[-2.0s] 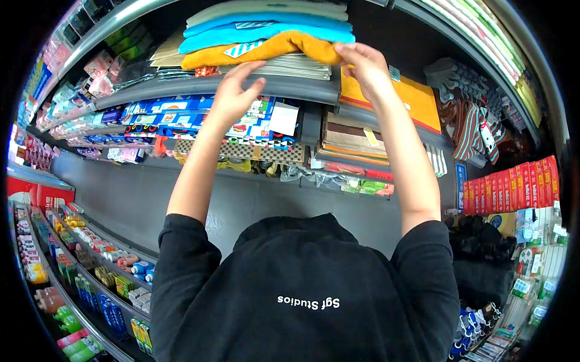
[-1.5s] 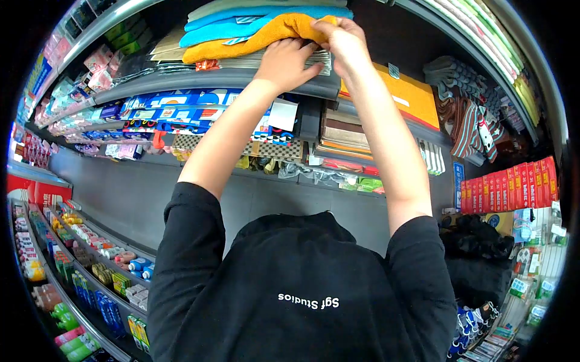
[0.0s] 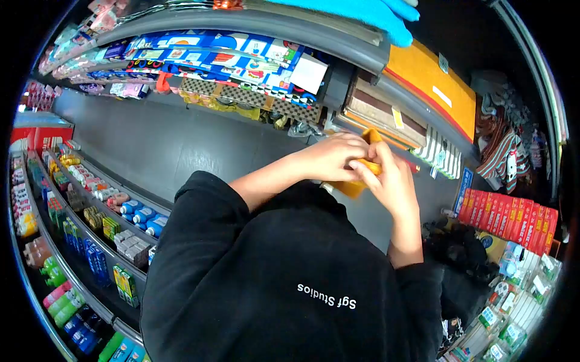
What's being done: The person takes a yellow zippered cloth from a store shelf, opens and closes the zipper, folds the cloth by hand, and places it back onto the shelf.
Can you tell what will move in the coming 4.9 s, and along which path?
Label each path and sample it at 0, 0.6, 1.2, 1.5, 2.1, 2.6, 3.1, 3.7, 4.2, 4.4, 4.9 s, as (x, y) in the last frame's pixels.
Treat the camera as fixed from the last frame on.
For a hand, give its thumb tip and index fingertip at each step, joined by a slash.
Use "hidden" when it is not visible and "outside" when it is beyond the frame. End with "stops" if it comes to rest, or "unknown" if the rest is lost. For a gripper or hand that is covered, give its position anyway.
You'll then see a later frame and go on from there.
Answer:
yellow cloth with red trim: (359, 174) (379, 193) (392, 195) (397, 205) (397, 222) (391, 231) (401, 226) (404, 222) (400, 232) (400, 230) (401, 223)
left hand: (361, 176)/(370, 159) (364, 198)/(360, 183) (392, 198)/(386, 189) (401, 192)/(399, 182) (394, 229)/(400, 214) (391, 230)/(388, 227) (374, 199)/(375, 198) (370, 195)/(368, 187) (402, 226)/(400, 222) (399, 227)/(398, 222) (398, 226)/(395, 220)
right hand: (355, 165)/(374, 158) (402, 202)/(403, 195) (420, 206)/(429, 189) (383, 233)/(402, 202) (397, 215)/(396, 211) (395, 227)/(388, 229) (433, 226)/(430, 221) (437, 228)/(437, 223) (400, 232)/(401, 229) (402, 231)/(404, 227) (402, 229)/(403, 223)

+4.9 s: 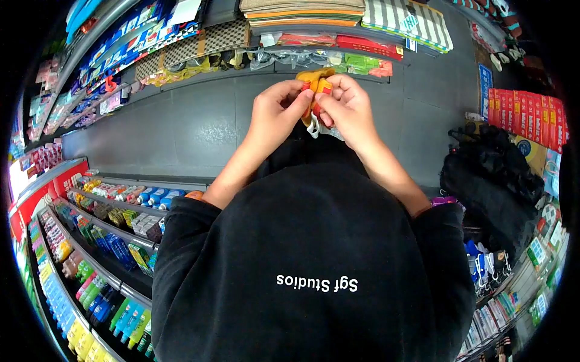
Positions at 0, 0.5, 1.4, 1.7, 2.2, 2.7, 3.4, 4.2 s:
yellow cloth with red trim: (314, 88) (309, 91) (303, 85) (300, 89) (299, 101) (270, 87) (280, 67) (301, 76)
left hand: (307, 92)/(306, 87) (306, 97)/(303, 93) (300, 102)/(299, 93) (303, 108)/(301, 99) (278, 88)/(278, 84) (203, 67)/(208, 58) (187, 69)/(191, 63) (258, 66)/(258, 59)
right hand: (317, 95)/(319, 86) (312, 99)/(315, 88) (308, 98)/(305, 99) (313, 101)/(309, 105) (345, 110)/(341, 92) (354, 112)/(355, 95) (422, 75)/(420, 69) (397, 86)/(399, 80)

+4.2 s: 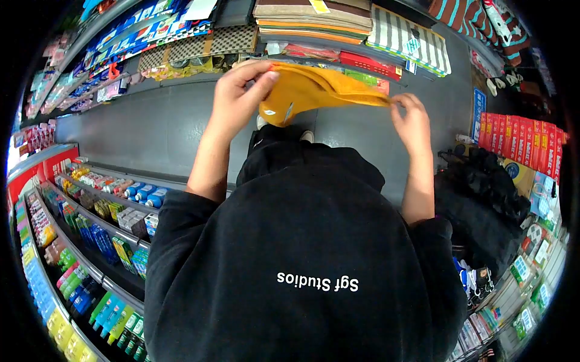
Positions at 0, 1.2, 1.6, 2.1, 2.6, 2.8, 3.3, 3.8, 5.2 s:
yellow cloth with red trim: (308, 89) (321, 118) (325, 123) (335, 129) (347, 125) (356, 120) (368, 115) (375, 114) (381, 120)
left hand: (272, 74)/(272, 67) (326, 121)/(313, 98) (306, 121)/(295, 109) (314, 131)/(312, 118) (309, 135)/(305, 128) (301, 136)/(297, 129) (294, 135)/(293, 129) (294, 135)/(293, 128) (295, 143)/(284, 137)
right hand: (395, 106)/(398, 101) (336, 111)/(336, 104) (362, 107)/(363, 98) (366, 112)/(367, 104) (386, 111)/(389, 100) (417, 101)/(417, 92) (445, 97)/(443, 87) (454, 94)/(450, 87) (467, 101)/(460, 94)

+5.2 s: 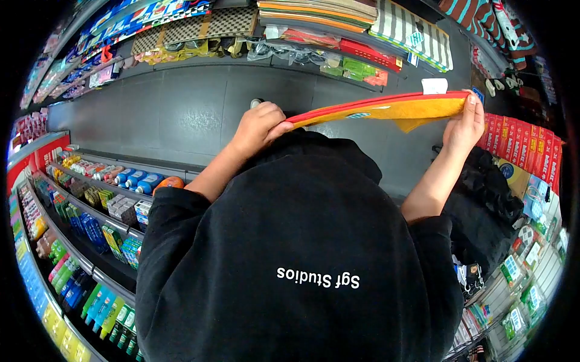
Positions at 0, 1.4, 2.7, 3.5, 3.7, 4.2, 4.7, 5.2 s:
yellow cloth with red trim: (385, 109) (353, 110) (331, 111) (339, 114) (341, 112) (349, 114) (337, 111) (334, 112)
left hand: (294, 127)/(283, 121) (290, 124)/(288, 107) (303, 113)/(301, 104) (304, 105)/(305, 95) (302, 108)/(302, 96) (299, 114)/(300, 104) (306, 95)/(305, 65) (344, 100)/(341, 78)
right hand: (472, 97)/(466, 90) (397, 97)/(391, 89) (348, 105)/(347, 96) (355, 107)/(355, 99) (358, 107)/(356, 98) (382, 95)/(378, 87) (352, 92)/(349, 85) (354, 87)/(351, 73)

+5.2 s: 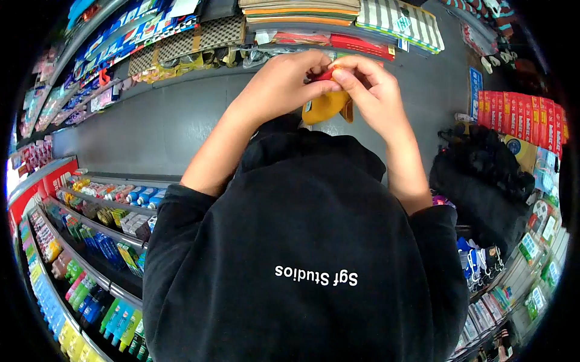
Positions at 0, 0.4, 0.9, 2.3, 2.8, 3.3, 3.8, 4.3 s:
yellow cloth with red trim: (324, 103) (316, 84) (275, 62) (285, 16) (305, 44) (364, 53) (338, 46) (326, 57)
left hand: (333, 90)/(327, 69) (312, 70)/(309, 64) (228, 37)/(225, 33) unknown
right hand: (339, 75)/(335, 62) (351, 96)/(358, 70) (335, 79)/(334, 70) unknown

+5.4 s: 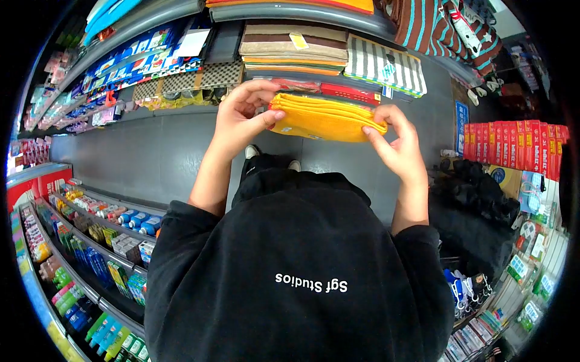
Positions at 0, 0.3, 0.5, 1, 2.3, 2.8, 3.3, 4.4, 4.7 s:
yellow cloth with red trim: (324, 119) (328, 132) (326, 136) (316, 128) (333, 145) (341, 147) (341, 140) (323, 130) (318, 144)
left hand: (279, 111)/(274, 88) (289, 131)/(292, 115) (287, 132)/(284, 115) (314, 132)/(309, 106) (275, 141)/(272, 133) (274, 135)/(270, 128) (276, 141)/(274, 131) (278, 139)/(277, 108) (326, 131)/(327, 118)
right hand: (369, 128)/(379, 119) (373, 131)/(378, 125) (374, 133)/(379, 127) (313, 142)/(317, 114) (376, 144)/(372, 126) (387, 154)/(388, 137) (386, 126)/(387, 113) (343, 121)/(340, 108) (330, 129)/(326, 116)

